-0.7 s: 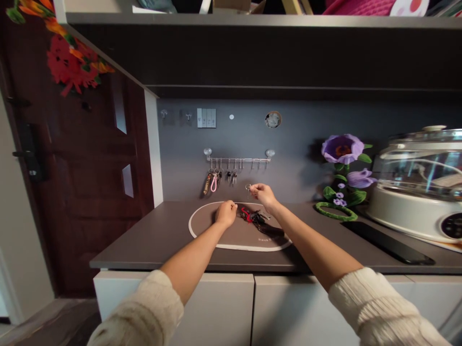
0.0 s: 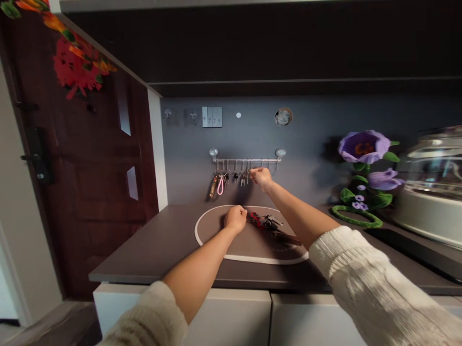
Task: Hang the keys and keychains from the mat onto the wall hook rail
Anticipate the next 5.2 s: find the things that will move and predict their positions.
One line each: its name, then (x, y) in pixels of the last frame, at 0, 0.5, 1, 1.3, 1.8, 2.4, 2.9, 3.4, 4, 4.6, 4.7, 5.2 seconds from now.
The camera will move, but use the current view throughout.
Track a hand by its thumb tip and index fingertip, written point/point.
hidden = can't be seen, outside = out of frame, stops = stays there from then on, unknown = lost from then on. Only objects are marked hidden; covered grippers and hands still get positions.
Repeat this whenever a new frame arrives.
keys with red strap: (256, 219) (256, 219) (256, 219) (256, 219) (256, 219) (256, 219) (257, 220) (253, 215) (255, 211) (257, 212) (257, 213) (261, 211)
left hand: (245, 210)/(246, 216) (245, 211)/(246, 216) (245, 210)/(246, 216) (245, 210)/(246, 215) (247, 208)/(248, 213) (247, 219)/(254, 213) (248, 214)/(253, 214) (248, 208)/(254, 207) (249, 203)/(254, 203) (246, 202)/(252, 202) (246, 202)/(251, 203) (247, 207)/(248, 210)
right hand: (251, 171)/(251, 172) (249, 169)/(248, 171) (250, 173)/(250, 174) (251, 178)/(251, 179) (257, 194)/(257, 195) (260, 210)/(259, 211) (258, 209)/(259, 212) (257, 209)/(256, 208) (254, 212)/(250, 207) (255, 208)/(253, 209) (255, 208)/(254, 211) (257, 203)/(257, 206)

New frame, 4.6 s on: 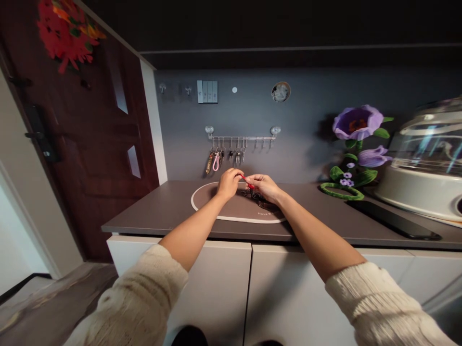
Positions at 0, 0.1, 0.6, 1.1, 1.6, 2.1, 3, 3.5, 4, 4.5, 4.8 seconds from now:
keys with red strap: (248, 184) (248, 184) (251, 182) (255, 175) (254, 158) (250, 157) (248, 157) stops
left hand: (239, 175)/(244, 176) (239, 176)/(244, 176) (240, 181)/(242, 183) (242, 186)/(241, 190) (241, 186)/(241, 190) (241, 186)/(241, 190) (241, 186)/(240, 190) (241, 186)/(240, 190) (241, 184)/(241, 188) (245, 187)/(247, 189) (250, 192)/(252, 193)
right hand: (246, 180)/(245, 182) (246, 180)/(245, 183) (249, 175)/(249, 179) (251, 166)/(252, 170) (252, 149)/(252, 150) (250, 148)/(248, 148) (248, 151)/(247, 151) (247, 154)/(247, 155) (249, 159)/(249, 157) (257, 180)/(257, 179) (260, 188)/(261, 188)

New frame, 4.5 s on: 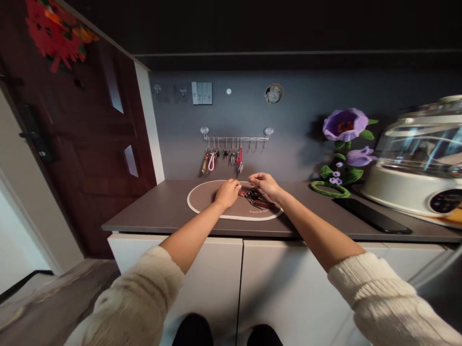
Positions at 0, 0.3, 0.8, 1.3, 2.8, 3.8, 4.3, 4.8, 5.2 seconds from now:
black key bunch with brown strap: (255, 198) (255, 198) (253, 196) (251, 193) (250, 193) (247, 191) (249, 191) (255, 183) (255, 165)
left hand: (239, 186)/(241, 188) (243, 191)/(245, 192) (246, 195)/(246, 197) (244, 190)/(244, 192) (244, 186)/(245, 187) (238, 181)/(241, 182) (242, 181)/(244, 183) (239, 181)/(240, 184) (241, 183)/(241, 187)
right hand: (250, 180)/(250, 179) (252, 187)/(253, 187) (252, 188)/(252, 189) (253, 187)/(253, 189) (253, 186)/(251, 189) (249, 184)/(248, 185) (250, 184)/(251, 185) (257, 172)/(258, 175) (255, 152)/(258, 157)

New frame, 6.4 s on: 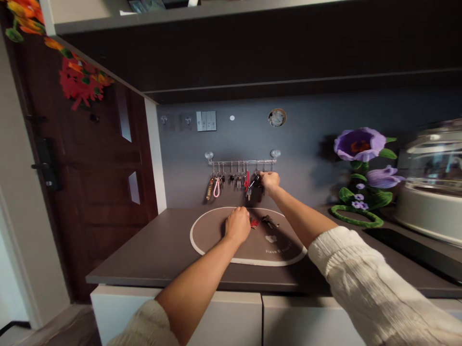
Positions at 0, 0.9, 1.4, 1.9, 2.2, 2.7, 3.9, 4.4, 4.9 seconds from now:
keys with round black fob: (269, 222) (269, 222) (269, 222) (265, 223) (263, 223) (262, 223) (260, 219) (257, 222) (259, 224)
left hand: (246, 212)/(247, 216) (248, 213)/(248, 216) (251, 216)/(250, 219) (250, 217)/(250, 219) (250, 218)/(251, 220) (250, 218)/(251, 221) (254, 215)/(256, 219) stops
right hand: (260, 173)/(260, 176) (264, 181)/(263, 178) (269, 207)/(266, 206) (263, 219)/(260, 219) (261, 221)/(259, 220) (262, 219)/(262, 222) (264, 213)/(259, 215) (256, 215)/(256, 217) (257, 213)/(258, 216)

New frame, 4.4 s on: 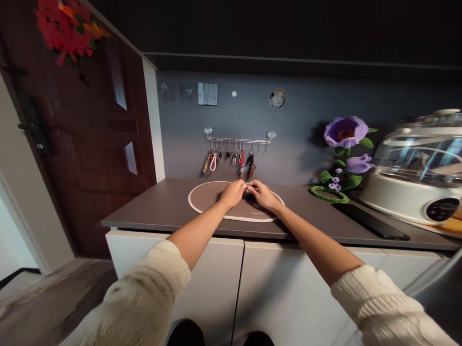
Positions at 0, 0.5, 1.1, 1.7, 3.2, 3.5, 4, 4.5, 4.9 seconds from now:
keys with round black fob: (248, 191) (249, 193) (258, 184) (262, 164) (259, 163) stops
left hand: (244, 185)/(245, 189) (246, 185)/(247, 189) (243, 185)/(243, 190) (243, 187)/(243, 191) (241, 185)/(241, 189) (240, 184)/(240, 188) (231, 183)/(232, 186) (234, 192)/(236, 190) (237, 192)/(238, 194)
right hand: (248, 186)/(247, 188) (249, 184)/(249, 188) (260, 173)/(261, 179) (263, 153)/(265, 159) (259, 152)/(259, 157) (261, 157)/(260, 158) (252, 184)/(251, 185) (248, 194)/(245, 195) (246, 195)/(243, 195)

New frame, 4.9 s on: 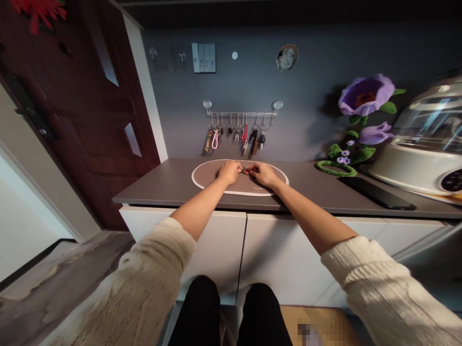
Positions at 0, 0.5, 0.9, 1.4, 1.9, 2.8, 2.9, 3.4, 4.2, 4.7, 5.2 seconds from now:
keychain with red tag: (248, 171) (247, 169) (245, 169) (243, 170) (246, 170) (266, 156) (268, 155) (270, 142) (272, 131) stops
left hand: (240, 169)/(241, 171) (242, 166)/(244, 168) (241, 163)/(244, 165) (243, 161)/(245, 162) (247, 161)/(248, 160) (243, 163)/(243, 167) stops
right hand: (250, 172)/(247, 172) (248, 170)/(245, 169) (248, 168)/(244, 168) (247, 165)/(246, 164) (250, 161)/(250, 163) (269, 150)/(269, 153) (271, 148)/(272, 151) (274, 134)/(274, 136) (274, 125)/(274, 125) (274, 128)/(274, 127) (272, 130)/(272, 130)

